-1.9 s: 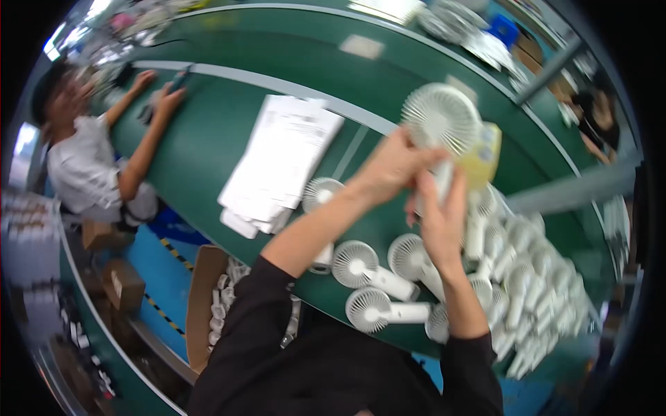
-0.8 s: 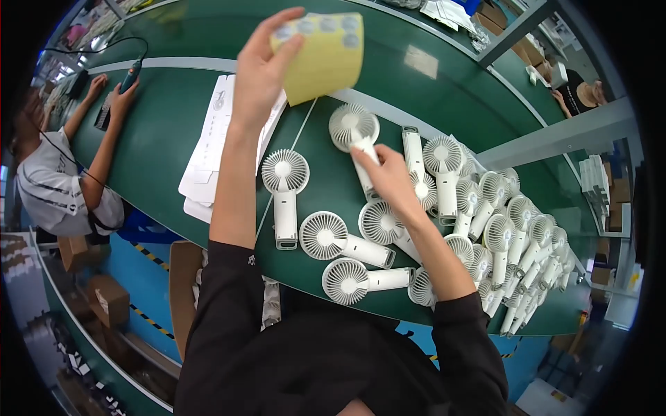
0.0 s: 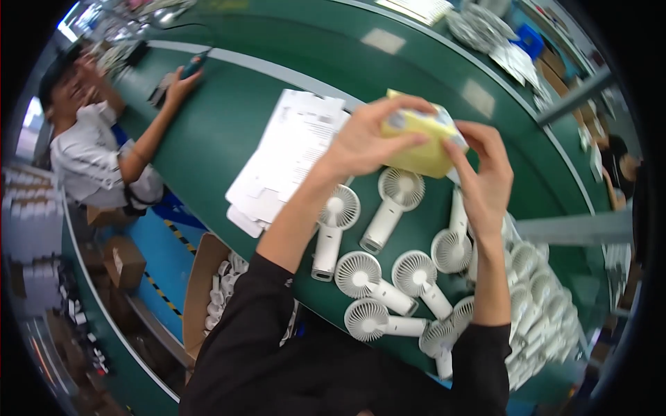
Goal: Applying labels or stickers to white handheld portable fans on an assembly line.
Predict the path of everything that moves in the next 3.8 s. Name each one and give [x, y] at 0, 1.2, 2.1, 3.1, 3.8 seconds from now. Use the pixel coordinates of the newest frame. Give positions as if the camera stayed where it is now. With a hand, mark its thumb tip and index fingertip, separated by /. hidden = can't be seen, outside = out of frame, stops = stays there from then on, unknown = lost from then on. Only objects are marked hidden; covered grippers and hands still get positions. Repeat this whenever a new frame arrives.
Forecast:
yellow sticker sheet: [421, 137] [375, 131] [369, 133] [381, 99] [385, 141]
white handheld fan: [393, 205] [393, 205] [393, 205] [460, 132] [531, 156]
small round sticker: [458, 142] [403, 185] [402, 185] hidden hidden
left hand: [424, 131]/[427, 111] [376, 76]/[373, 71] [376, 75]/[366, 67] [359, 74]/[357, 59] [381, 100]/[380, 81]
right hand: [451, 143]/[458, 127] [409, 187]/[413, 184] [407, 187]/[411, 185] [441, 124]/[473, 102] [398, 129]/[399, 115]

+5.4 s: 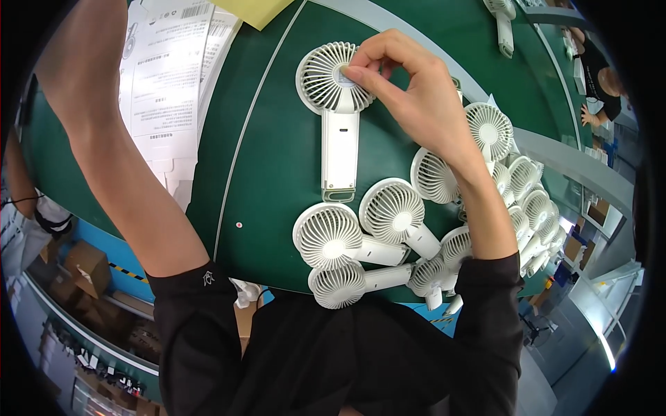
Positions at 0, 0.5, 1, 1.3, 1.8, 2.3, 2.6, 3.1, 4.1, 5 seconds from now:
white handheld fan: [339, 114] [339, 114] [339, 114] [339, 114] [340, 41] [470, 62] [504, 86] [554, 124] hidden hidden
white handheld fan: [489, 144] [489, 144] [489, 144] [489, 144] [489, 144] [489, 144] [489, 144] [489, 144] [471, 165] [507, 98]
small round sticker: [343, 76] [345, 77] [345, 75] [338, 59] [387, 26] outside [462, 7] [453, 9] hidden hidden
right hand: [355, 74]/[360, 68] [356, 74]/[362, 69] [349, 63]/[355, 45] [374, 45]/[401, 56] [331, 73]/[343, 61] [432, 66]/[423, 57] [452, 77]/[448, 71] [468, 96]/[481, 77] [473, 121]/[485, 108] [500, 119]/[474, 98]

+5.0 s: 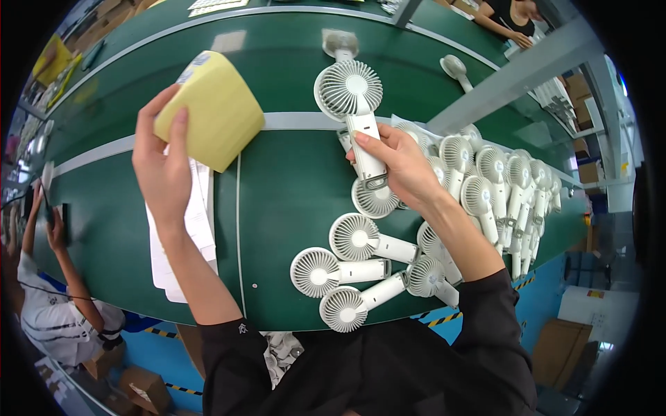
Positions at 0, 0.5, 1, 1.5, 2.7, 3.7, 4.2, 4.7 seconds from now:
yellow sticker sheet: [215, 110] [210, 109] [209, 115] [211, 119] [257, 137] [205, 145] [211, 148] [210, 148]
white handheld fan: [358, 118] [302, 117] [301, 120] [302, 141] [288, 188] stops
small round sticker: hidden hidden hidden hidden [250, 98] [274, 172] stops
left hand: [179, 108]/[176, 91] [184, 109]/[183, 92] [177, 110]/[177, 89] [191, 108]/[185, 94] [252, 132]/[249, 106] [170, 108]/[168, 91] [175, 104]/[171, 88] [176, 105]/[173, 89]
right hand: [359, 133]/[349, 133] [310, 135]/[299, 135] [302, 151]/[295, 130] [301, 171]/[305, 154] [268, 96]/[261, 83] [277, 170]/[281, 165] [277, 169]/[280, 164] [272, 174]/[279, 165]

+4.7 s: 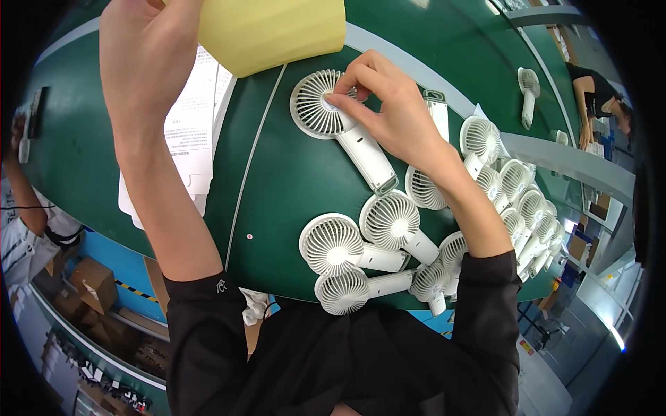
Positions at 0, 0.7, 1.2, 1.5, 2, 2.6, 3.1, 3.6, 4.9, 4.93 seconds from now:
yellow sticker sheet: [271, 31] outside outside [393, 62] [414, 105] [424, 103] [421, 99] [417, 93] [296, 1] [291, 4]
white handheld fan: [347, 130] [347, 130] [442, 27] [545, 126] stops
white handheld fan: [428, 179] [428, 179] [428, 179] [428, 179] [428, 179] [428, 179] [428, 179] [428, 179] [404, 89] [401, 91]
small round sticker: hidden hidden hidden hidden hidden [458, 100] [468, 69] [448, 72] [421, 63] [417, 65]
right hand: [332, 102]/[345, 93] [338, 77]/[362, 69] [434, 31]/[464, 26] [437, 53]/[460, 13] [470, 92]/[457, 67] [480, 78]/[476, 62] [468, 92]/[481, 73] [466, 89]/[464, 74] [409, 96]/[416, 64] [407, 97]/[413, 66]

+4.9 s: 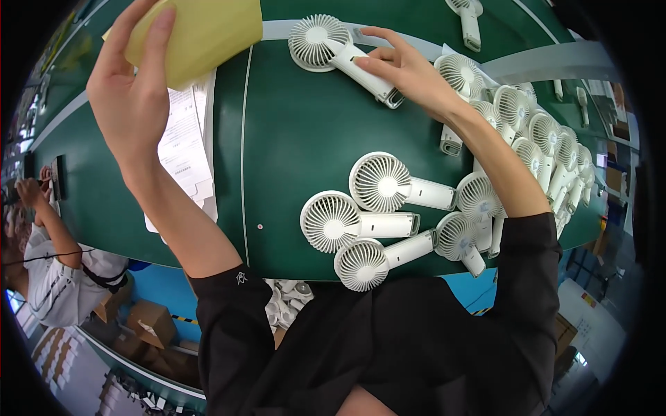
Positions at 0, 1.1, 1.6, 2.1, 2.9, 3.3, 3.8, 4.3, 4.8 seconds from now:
yellow sticker sheet: [200, 36] [326, 50] [280, 15] [233, 38] [243, 38] [240, 39] stops
white handheld fan: [343, 57] [359, 50] [360, 48] [348, 92] [356, 100] [355, 104] stops
small round sticker: [358, 31] [384, 15] [390, 14] [381, 62] [340, 60] stops
left hand: [163, 15]/outside [399, 36]/[380, 13] [308, 10]/outside [333, 60]/[290, 25] [331, 57]/[298, 29] [324, 54]/[298, 28] stops
right hand: [358, 62]/[360, 34] [397, 65]/[393, 22] [381, 67]/[394, 25] [354, 107]/[383, 68] [349, 56]/[351, 51] [341, 58]/[345, 54] [342, 57]/[345, 54] [341, 57]/[345, 54] [338, 62]/[339, 53]

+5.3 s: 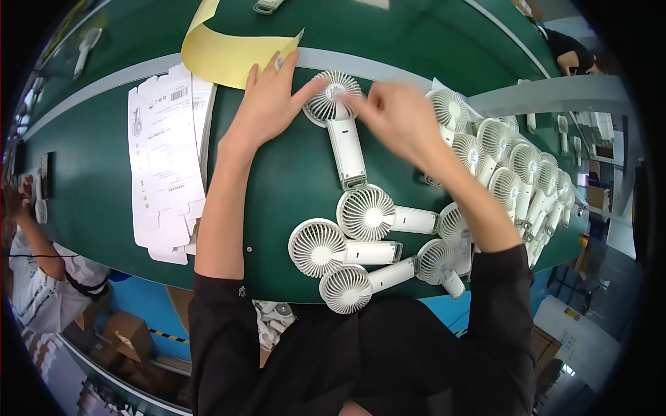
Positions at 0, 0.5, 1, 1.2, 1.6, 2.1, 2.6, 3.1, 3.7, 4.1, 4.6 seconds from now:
yellow sticker sheet: [234, 54] [262, 5] [227, 8] [202, 26] [259, 46] [421, 69] [436, 56] [423, 72] [417, 35] [401, 44] [368, 26]
white handheld fan: [339, 125] [393, 23] [411, 22] stops
white handheld fan: [268, 4] [268, 4] outside outside [394, 38] [415, 122] [435, 89] [366, 63] [441, 95] [400, 126] [349, 56]
left hand: [331, 86]/[297, 52] [263, 17]/outside [201, 22]/outside [191, 28]/[204, 0] [353, 52]/[342, 35] [385, 115]/[374, 63] [383, 94]/[376, 79] [338, 42]/[328, 26] [366, 57]/[366, 55] [368, 78]/[359, 21] [321, 34]/[312, 21]
right hand: [347, 106]/[375, 101] [384, 20]/[408, 15] outside [315, 4]/outside [370, 56]/[355, 53] [382, 143]/[359, 136] [377, 128]/[356, 100] [319, 110]/[317, 70] [366, 92]/[340, 85] [363, 108]/[343, 124] [306, 98]/[313, 79]

